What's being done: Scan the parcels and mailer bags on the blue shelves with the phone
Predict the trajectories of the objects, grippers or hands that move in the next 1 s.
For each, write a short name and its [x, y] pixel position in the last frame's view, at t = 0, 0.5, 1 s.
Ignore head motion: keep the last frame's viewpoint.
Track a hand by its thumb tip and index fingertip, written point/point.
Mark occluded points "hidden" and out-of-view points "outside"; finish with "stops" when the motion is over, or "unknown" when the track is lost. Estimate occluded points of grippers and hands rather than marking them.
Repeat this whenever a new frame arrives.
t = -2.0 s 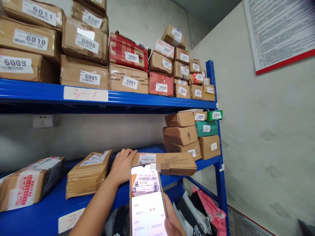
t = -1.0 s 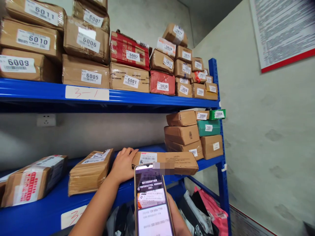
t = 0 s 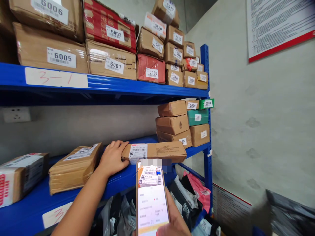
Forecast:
smartphone: [152, 202] [166, 203] [179, 204]

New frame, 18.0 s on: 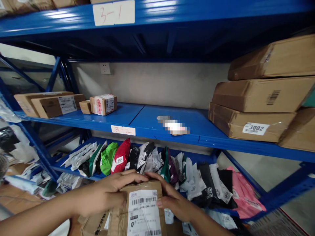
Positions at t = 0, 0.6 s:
left hand: [121, 202]/[147, 185] [133, 197]/[157, 198]
right hand: [158, 205]/[146, 175] [179, 154]/[168, 136]

